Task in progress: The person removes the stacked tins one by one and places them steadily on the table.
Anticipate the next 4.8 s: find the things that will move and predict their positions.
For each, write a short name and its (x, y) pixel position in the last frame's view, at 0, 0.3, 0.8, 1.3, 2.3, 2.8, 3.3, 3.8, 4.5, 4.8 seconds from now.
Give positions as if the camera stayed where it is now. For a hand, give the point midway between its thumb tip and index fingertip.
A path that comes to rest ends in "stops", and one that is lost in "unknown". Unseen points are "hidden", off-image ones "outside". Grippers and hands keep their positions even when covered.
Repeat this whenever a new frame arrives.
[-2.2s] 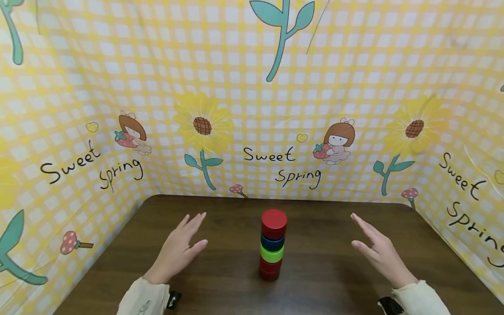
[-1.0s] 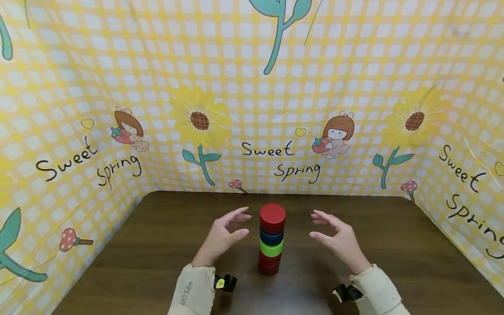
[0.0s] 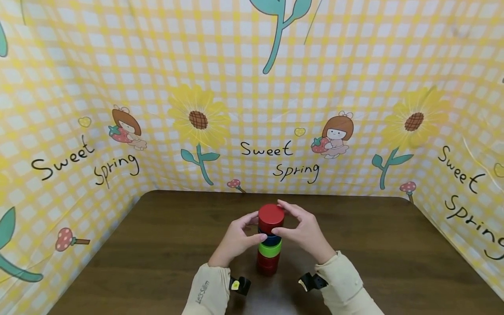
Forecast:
red round tin: (271, 218) (271, 218) (271, 218) (271, 219) (278, 219) (294, 220) (315, 222) (332, 225) (331, 236) (330, 242)
right hand: (266, 213) (264, 213) (265, 214) (263, 215) (270, 215) (285, 217) (306, 219) (323, 221) (323, 231) (321, 238)

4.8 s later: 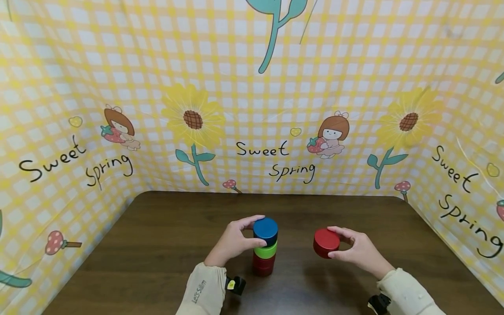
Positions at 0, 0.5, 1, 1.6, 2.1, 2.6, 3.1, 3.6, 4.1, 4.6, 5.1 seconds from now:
red round tin: (326, 242) (325, 249) (324, 257) (321, 263) (320, 265) stops
left hand: (258, 227) (258, 227) (258, 227) (258, 227) (257, 227) (258, 228) (258, 226) (250, 227) (247, 229) (250, 233) (251, 235)
right hand: (317, 238) (316, 244) (315, 254) (312, 260) (313, 264) (315, 266) (320, 253) (309, 236) (306, 232) (291, 228) (274, 220)

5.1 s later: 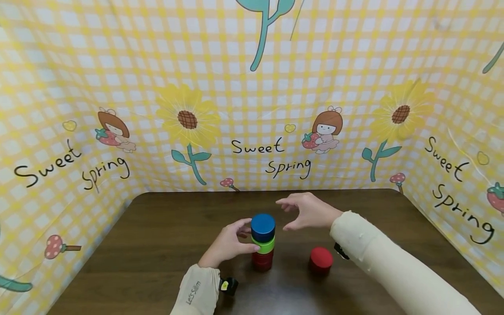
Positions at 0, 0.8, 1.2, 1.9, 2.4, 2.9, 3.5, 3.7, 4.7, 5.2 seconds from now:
blue round tin: (263, 227) (263, 227) (263, 227) (264, 228) (269, 226) (282, 225) (301, 227) (313, 230) (351, 235) (351, 243)
right hand: (271, 216) (255, 223) (253, 226) (254, 227) (259, 225) (272, 224) (292, 225) (302, 228) (339, 235) (339, 242)

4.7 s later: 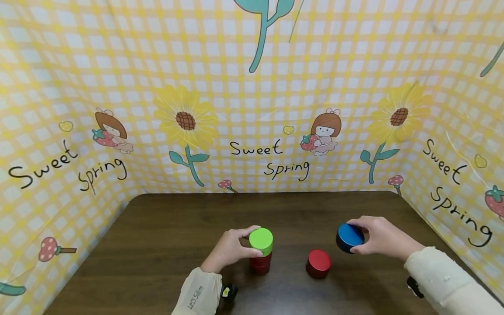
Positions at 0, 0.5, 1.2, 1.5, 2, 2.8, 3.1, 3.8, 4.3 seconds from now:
blue round tin: (350, 238) (345, 246) (345, 253) (346, 256) (345, 262) stops
right hand: (337, 237) (338, 244) (335, 253) (335, 255) (335, 258) (333, 258) (334, 259) (335, 260) (330, 246)

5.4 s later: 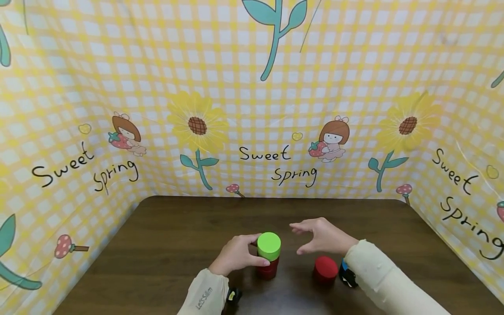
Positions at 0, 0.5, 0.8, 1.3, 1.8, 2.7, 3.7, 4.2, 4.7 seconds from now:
lime green round tin: (269, 246) (269, 246) (269, 246) (268, 246) (268, 246) (269, 246) (278, 243) (286, 243) (291, 243)
right hand: (284, 238) (271, 239) (265, 240) (261, 242) (259, 242) (260, 242) (269, 241) (277, 240) (282, 241)

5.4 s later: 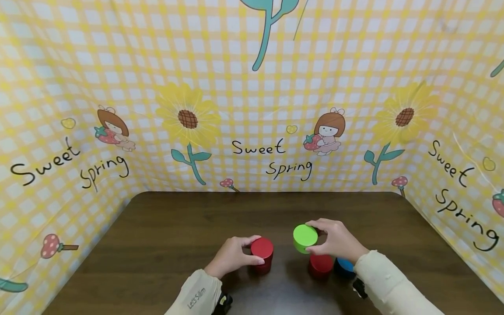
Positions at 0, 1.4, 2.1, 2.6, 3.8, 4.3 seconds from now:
lime green round tin: (306, 239) (343, 241) (361, 245) (373, 250) (380, 263) (377, 267)
right hand: (296, 237) (333, 238) (351, 242) (363, 247) (372, 258) (370, 262)

